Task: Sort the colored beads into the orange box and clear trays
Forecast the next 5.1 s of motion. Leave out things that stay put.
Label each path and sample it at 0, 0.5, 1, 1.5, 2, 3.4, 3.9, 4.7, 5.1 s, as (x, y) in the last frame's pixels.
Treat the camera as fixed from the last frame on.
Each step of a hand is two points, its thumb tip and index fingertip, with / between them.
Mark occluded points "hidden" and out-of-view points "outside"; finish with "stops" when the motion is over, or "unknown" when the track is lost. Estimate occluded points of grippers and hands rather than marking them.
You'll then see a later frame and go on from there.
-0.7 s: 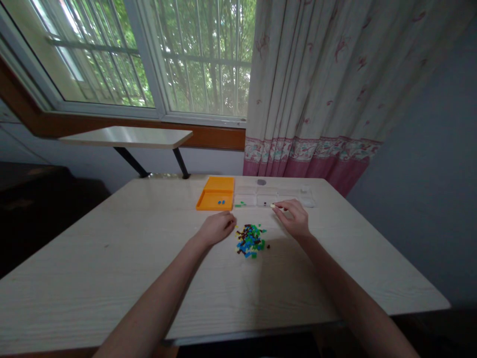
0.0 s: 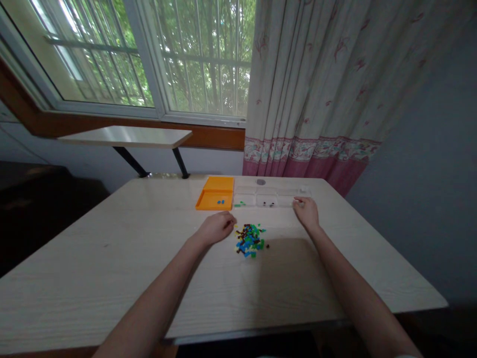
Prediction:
yellow bead: hidden hidden (250, 224) (252, 224) (283, 201) hidden hidden hidden hidden
left hand: (232, 224)/(235, 225) (234, 227)/(237, 228) (245, 226)/(246, 228) (247, 226)/(248, 225) (241, 225)/(242, 226) (241, 226)/(242, 226) (235, 224)/(234, 226) stops
right hand: (296, 202)/(295, 199) (266, 217)/(263, 216) (254, 229)/(252, 225) (255, 226)/(255, 225) (285, 203)/(282, 201) (314, 200)/(313, 200) (295, 201)/(293, 200) (262, 224)/(258, 225) (260, 225)/(258, 226)

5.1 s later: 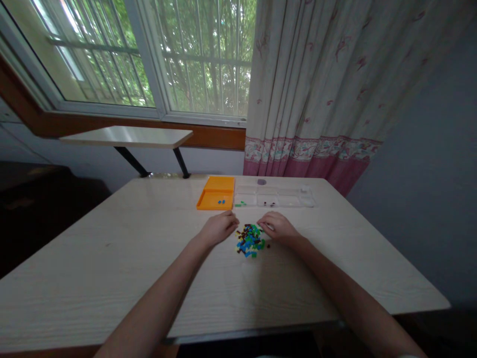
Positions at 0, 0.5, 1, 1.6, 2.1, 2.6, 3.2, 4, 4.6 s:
white bead: hidden (251, 221) (252, 225) (281, 197) (284, 193) hidden hidden hidden hidden
left hand: (236, 225)/(238, 225) (249, 224)/(248, 226) (250, 226)/(251, 227) (238, 223)/(239, 225) (237, 223)/(238, 225) (237, 226)/(239, 228) (238, 225)/(242, 225) (242, 227)/(246, 228) (254, 229)/(252, 228)
right hand: (260, 225)/(258, 226) (256, 228)/(253, 223) (255, 228)/(252, 226) (283, 200)/(282, 198) (287, 197)/(286, 194) (300, 201)/(298, 198) (264, 228)/(259, 225) (259, 228)/(258, 228) (254, 228)/(254, 227)

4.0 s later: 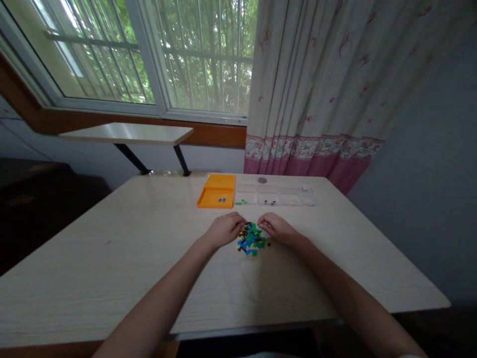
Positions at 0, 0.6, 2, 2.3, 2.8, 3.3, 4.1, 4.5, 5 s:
small green bead: hidden (254, 222) (271, 209) (261, 197) (254, 201) stops
left hand: (243, 225)/(247, 226) (255, 227)/(253, 226) (243, 223)/(247, 223) (242, 222)/(246, 223) (240, 230)/(243, 232) (248, 244)/(248, 241) (245, 238)/(248, 238) (252, 222)/(250, 220) (253, 220)/(250, 220)
right hand: (260, 226)/(259, 227) (255, 226)/(255, 225) (272, 212)/(271, 208) (263, 199)/(262, 197) (259, 200)/(256, 197) (261, 225)/(259, 225) (258, 228)/(256, 229) (257, 227)/(255, 224) (254, 226)/(254, 224)

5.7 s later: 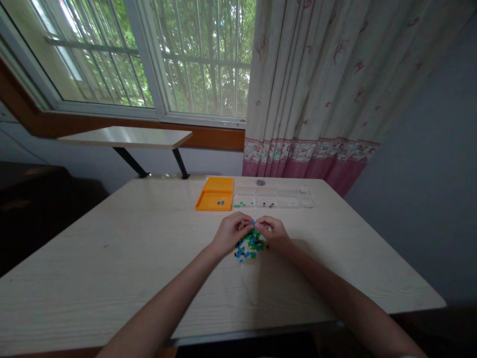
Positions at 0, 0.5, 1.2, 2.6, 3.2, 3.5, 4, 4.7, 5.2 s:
blue bead: (254, 224) (234, 203) (227, 201) (214, 204) stops
dark brown bead: (268, 248) (268, 248) (267, 246) (255, 227) (254, 226) (254, 227) (265, 217) (274, 204) (271, 203)
left hand: (252, 226)/(254, 223) (233, 207)/(232, 204) (227, 205)/(226, 202) (251, 230)/(253, 228) (251, 228)/(252, 228) (253, 229)/(253, 229) (250, 229)/(250, 228) (247, 230)/(247, 230) (242, 252)/(238, 237)
right hand: (256, 225)/(255, 228) (266, 246)/(268, 242) (268, 253)/(268, 245) (255, 227)/(255, 231) (255, 229)/(254, 225) (257, 229)/(255, 227) (267, 220)/(265, 217) (277, 208)/(276, 205) (277, 202)/(277, 198)

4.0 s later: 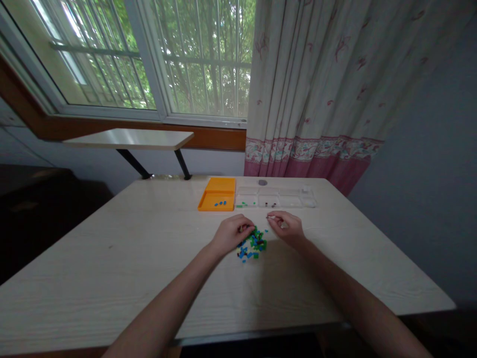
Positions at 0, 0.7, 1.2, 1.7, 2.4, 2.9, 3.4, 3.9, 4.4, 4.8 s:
dark brown bead: (268, 217) (276, 204) stops
bright green bead: hidden hidden hidden hidden hidden hidden (257, 230) (255, 224) (256, 226) (271, 213)
left hand: (253, 229)/(253, 228) (250, 230)/(250, 230) (244, 252)/(241, 237) (243, 264)/(244, 245) (247, 261)/(241, 249) (250, 249)/(244, 242) (254, 233)/(257, 230) (252, 227)/(253, 225) (253, 228)/(254, 227) (239, 218)/(240, 218)
right hand: (270, 220)/(267, 216) (280, 207)/(278, 205) (279, 202)/(279, 197) (262, 265)/(262, 252) (256, 255)/(255, 254) (260, 235)/(261, 236) (259, 230)/(262, 224) (260, 226)/(257, 223) (259, 228)/(256, 226) (274, 216)/(270, 212)

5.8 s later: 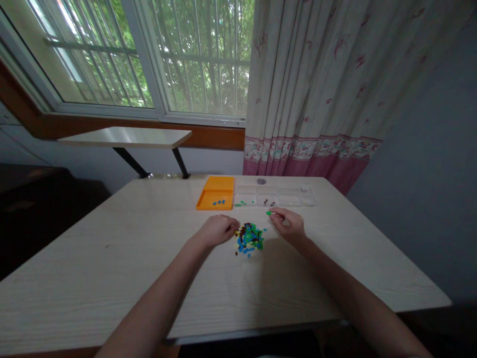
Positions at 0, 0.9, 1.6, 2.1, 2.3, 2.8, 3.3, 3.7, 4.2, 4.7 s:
bright green bead: (269, 214) (247, 203) stops
dark brown bead: hidden hidden hidden (249, 226) (250, 226) (286, 194) (276, 200) (275, 197) (266, 199) (266, 199)
left hand: (234, 229)/(235, 233) (232, 228)/(235, 228) (236, 225)/(237, 225) (247, 229)/(246, 229) (247, 229)/(247, 229) (236, 225)/(234, 229) (237, 225)/(232, 229) (235, 226)/(232, 230) (232, 231)/(234, 234) (231, 230)/(233, 230)
right hand: (272, 217)/(269, 212) (253, 198)/(253, 194) (259, 225)/(256, 224) (254, 230)/(251, 228) (254, 230)/(251, 228) (290, 198)/(288, 195) (281, 205)/(278, 203) (280, 199)/(279, 198) (279, 202)/(277, 200) (263, 221)/(259, 220)

